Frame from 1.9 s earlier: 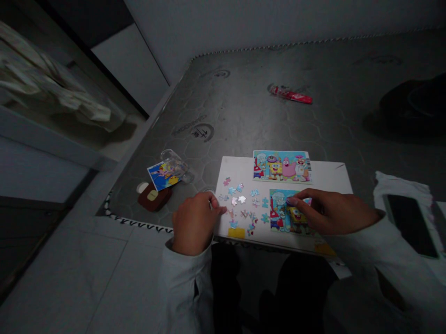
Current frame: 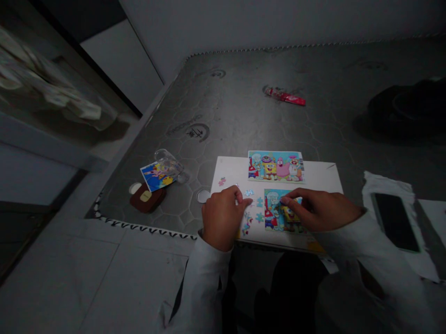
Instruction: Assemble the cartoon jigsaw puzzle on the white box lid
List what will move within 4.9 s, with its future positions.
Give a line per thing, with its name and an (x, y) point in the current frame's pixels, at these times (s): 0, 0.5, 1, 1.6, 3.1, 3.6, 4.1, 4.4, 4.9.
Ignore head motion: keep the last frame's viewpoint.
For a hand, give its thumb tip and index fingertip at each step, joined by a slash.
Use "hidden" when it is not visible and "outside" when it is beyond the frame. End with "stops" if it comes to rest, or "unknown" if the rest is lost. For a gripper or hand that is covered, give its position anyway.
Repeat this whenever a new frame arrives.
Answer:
left hand: (247, 201)/(239, 205) (240, 204)/(231, 207) (231, 204)/(229, 207) (233, 212)/(233, 211) (237, 234)/(240, 234) (241, 233)/(237, 227) (240, 232)/(235, 226) (239, 230)/(232, 228) (239, 226)/(231, 227)
right hand: (282, 201)/(286, 202) (285, 199)/(287, 202) (285, 198)/(288, 202) (286, 199)/(287, 203) (305, 195)/(306, 200) (303, 194)/(302, 200) (276, 215)/(276, 208) (258, 221)/(261, 209) (254, 223)/(259, 213)

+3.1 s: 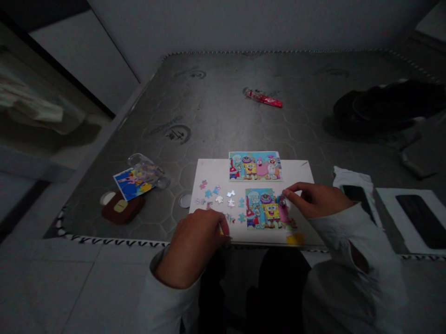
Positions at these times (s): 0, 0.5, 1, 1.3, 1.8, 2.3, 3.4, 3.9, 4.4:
left hand: (220, 237)/(224, 236) (225, 235)/(221, 230) (223, 234)/(218, 229) (222, 232)/(215, 231) (222, 228)/(214, 230) (221, 225)/(214, 230) (202, 213)/(204, 217) (195, 211)/(197, 210) (196, 210)/(198, 209)
right hand: (282, 192)/(284, 197) (281, 192)/(281, 197) (258, 213)/(258, 207) (241, 221)/(244, 209) (237, 223)/(242, 213) (238, 221)/(241, 213) (236, 207)/(234, 199) (235, 207)/(235, 201) (236, 209)/(237, 205)

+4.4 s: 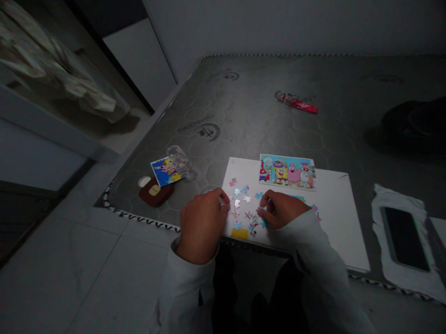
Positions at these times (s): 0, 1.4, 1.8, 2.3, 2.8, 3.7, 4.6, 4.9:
left hand: (225, 205)/(226, 204) (225, 206)/(227, 205) (225, 206)/(227, 206) (235, 205)/(231, 205) stops

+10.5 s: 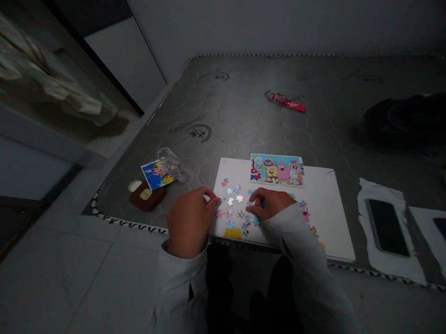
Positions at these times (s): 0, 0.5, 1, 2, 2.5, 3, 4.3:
left hand: (216, 199)/(213, 201) (218, 199)/(215, 201) (222, 211)/(219, 209) (228, 213)/(225, 214) (215, 204)/(215, 204) (223, 200)/(214, 196) (223, 203)/(216, 198)

